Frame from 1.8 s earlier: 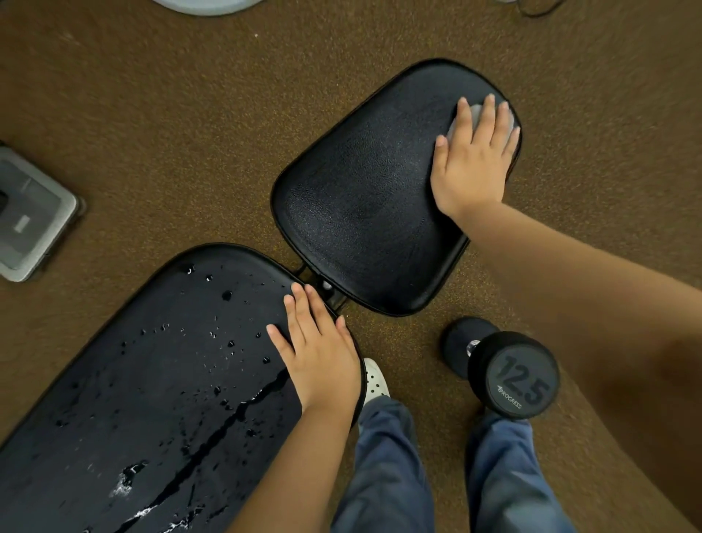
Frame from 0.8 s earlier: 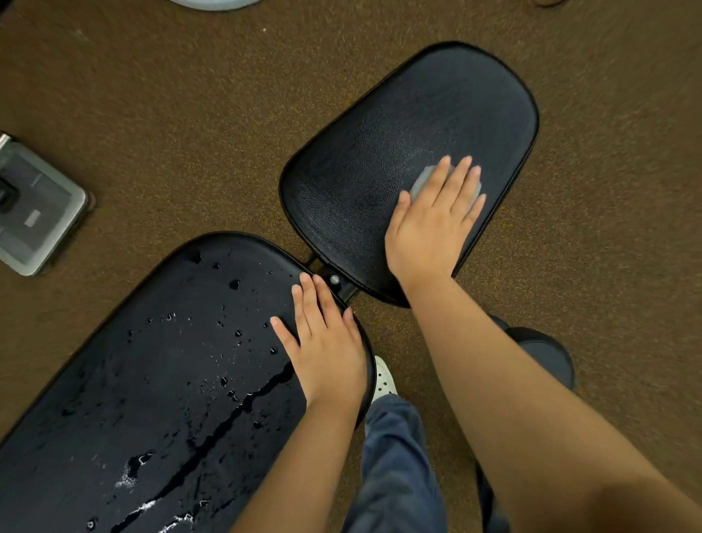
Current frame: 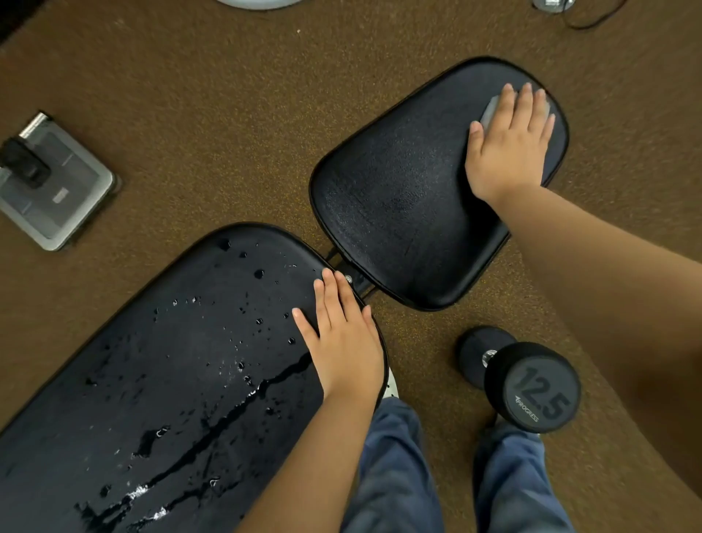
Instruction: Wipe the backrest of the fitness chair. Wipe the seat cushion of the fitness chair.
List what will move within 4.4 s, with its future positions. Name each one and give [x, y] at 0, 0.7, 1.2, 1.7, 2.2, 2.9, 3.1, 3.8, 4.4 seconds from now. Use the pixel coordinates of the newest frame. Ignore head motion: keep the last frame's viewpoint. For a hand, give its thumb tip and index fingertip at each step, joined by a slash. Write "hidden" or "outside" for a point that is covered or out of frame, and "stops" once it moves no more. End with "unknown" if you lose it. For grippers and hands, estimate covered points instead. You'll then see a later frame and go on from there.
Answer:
small grey wiping cloth: [514, 114] [425, 285] [253, 381] [188, 264] [250, 250] [302, 389] [255, 347] [275, 256] [323, 424]
left hand: [361, 310]/[335, 283] [358, 353]/[351, 313] [252, 404]/[234, 348] [196, 264]/[169, 236] [279, 262]/[270, 225] [334, 409]/[317, 368] [283, 350]/[259, 316] [305, 260]/[287, 228] [351, 447]/[343, 400]
right hand: [480, 122]/[516, 87] [398, 302]/[418, 256] [262, 380]/[252, 348] [328, 284]/[315, 262] [331, 307]/[324, 270] [345, 321]/[338, 278] [349, 324]/[344, 284] [362, 314]/[356, 279] [374, 324]/[362, 291]

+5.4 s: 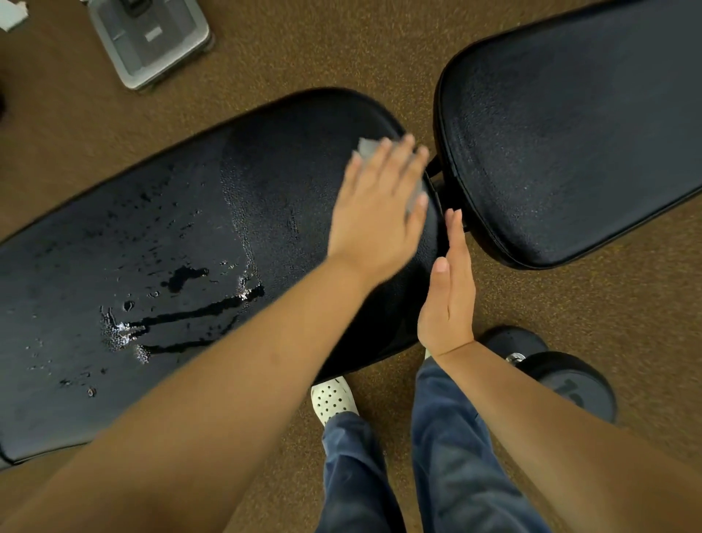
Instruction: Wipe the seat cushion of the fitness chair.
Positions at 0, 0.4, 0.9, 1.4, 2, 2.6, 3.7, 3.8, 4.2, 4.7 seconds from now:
small grey wiping cloth: [389, 169] [335, 312] [230, 160] [382, 267] [222, 258] [345, 173] [216, 173] [223, 147] [379, 94] [386, 245]
left hand: [420, 196]/[420, 152] [362, 339]/[357, 288] [272, 156]/[232, 126] [421, 295]/[408, 248] [246, 254]/[216, 222] [379, 183]/[362, 138] [238, 165]/[205, 134] [244, 135]/[211, 105] [424, 110]/[407, 107] [408, 264]/[395, 219]

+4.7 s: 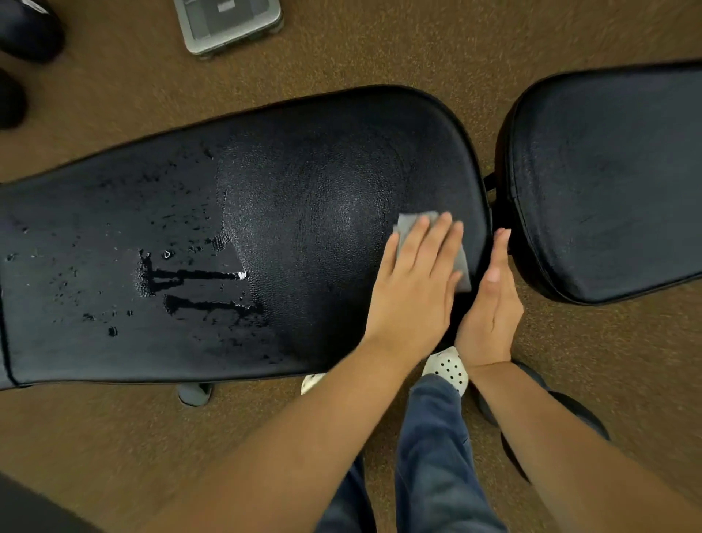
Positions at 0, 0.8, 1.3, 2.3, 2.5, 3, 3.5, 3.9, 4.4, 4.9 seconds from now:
small grey wiping cloth: [432, 248] [312, 135] [382, 291] [375, 125] [434, 208] [298, 238] [316, 121] [411, 213] [302, 275] [299, 122]
left hand: [451, 271]/[447, 226] [333, 136]/[313, 97] [404, 315]/[399, 265] [404, 129]/[391, 85] [459, 229]/[459, 180] [314, 243]/[307, 197] [337, 117]/[318, 70] [431, 229]/[429, 180] [316, 284]/[304, 240] [329, 109]/[294, 79]

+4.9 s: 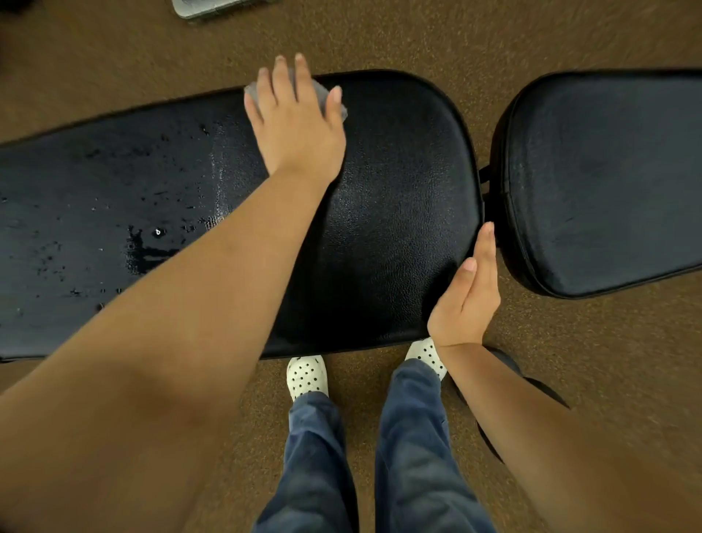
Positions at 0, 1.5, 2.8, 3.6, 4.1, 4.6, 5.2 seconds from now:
small grey wiping cloth: [297, 102] [361, 298] [279, 315] [423, 282] [273, 308] [231, 308] [293, 296]
left hand: [329, 91]/[293, 56] [257, 372]/[230, 314] [75, 336]/[48, 356] [74, 338]/[44, 358] [76, 334]/[45, 353] stops
right hand: [476, 259]/[491, 229] [321, 302]/[333, 265] [271, 305]/[267, 260] [430, 284]/[414, 246] [278, 320]/[243, 290] [232, 329]/[210, 297] [286, 306]/[275, 272]

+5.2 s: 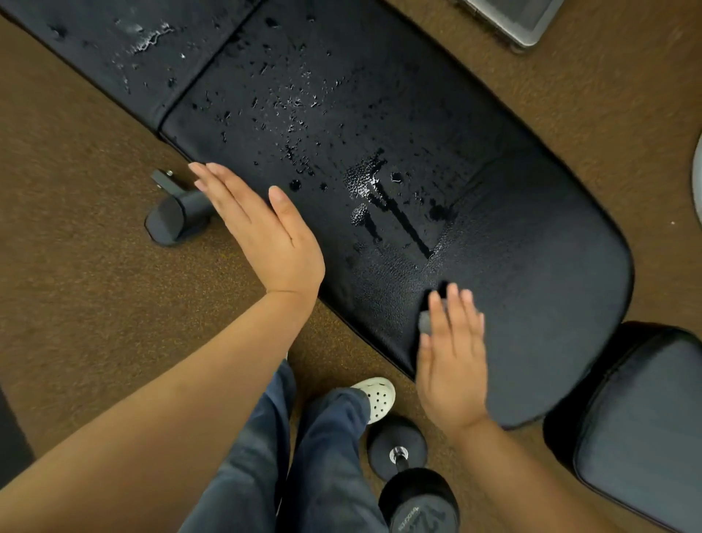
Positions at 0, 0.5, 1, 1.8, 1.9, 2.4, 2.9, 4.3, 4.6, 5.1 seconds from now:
small grey wiping cloth: [442, 323] [342, 214] [515, 365] [353, 191] [352, 190] [450, 279] [383, 102] [437, 80] outside [389, 196]
right hand: [431, 326]/[438, 289] [325, 225]/[331, 179] [509, 367]/[532, 339] [336, 202]/[348, 158] [339, 206]/[351, 163] [436, 284]/[459, 252] [356, 102]/[395, 72] [418, 90]/[424, 52] outside [389, 222]/[362, 177]

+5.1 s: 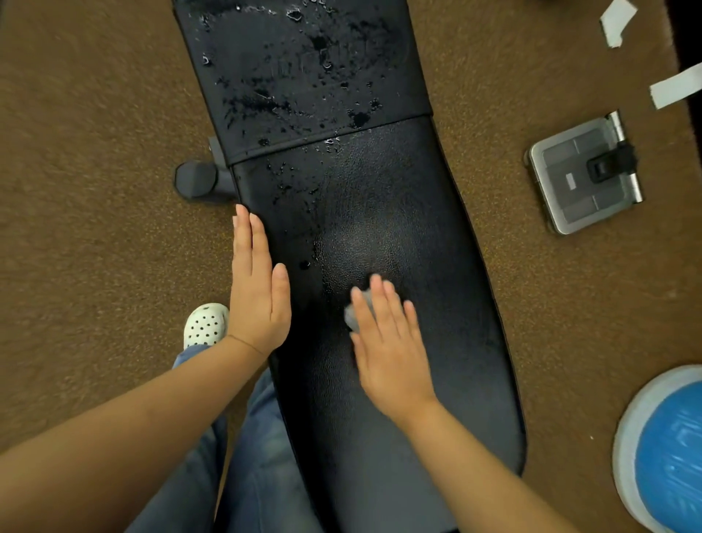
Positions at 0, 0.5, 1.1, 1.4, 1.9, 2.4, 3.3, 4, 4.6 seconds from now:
small grey wiping cloth: [370, 313] [463, 289] [345, 150] [363, 307] [458, 280] [334, 133] [317, 298] [432, 202] [276, 240]
left hand: [281, 254]/[251, 216] [282, 254]/[252, 216] [281, 253]/[254, 215] [280, 253]/[253, 213] [284, 253]/[254, 215] [278, 253]/[255, 216] [344, 322]/[328, 272] [454, 245]/[457, 196] [298, 258]/[283, 209]
right hand: [358, 331]/[359, 286] [453, 287]/[463, 250] [333, 162]/[340, 109] [356, 324]/[349, 279] [448, 278]/[467, 244] [316, 147]/[329, 99] [437, 281]/[454, 236] [479, 210]/[472, 186] [468, 219]/[465, 190]

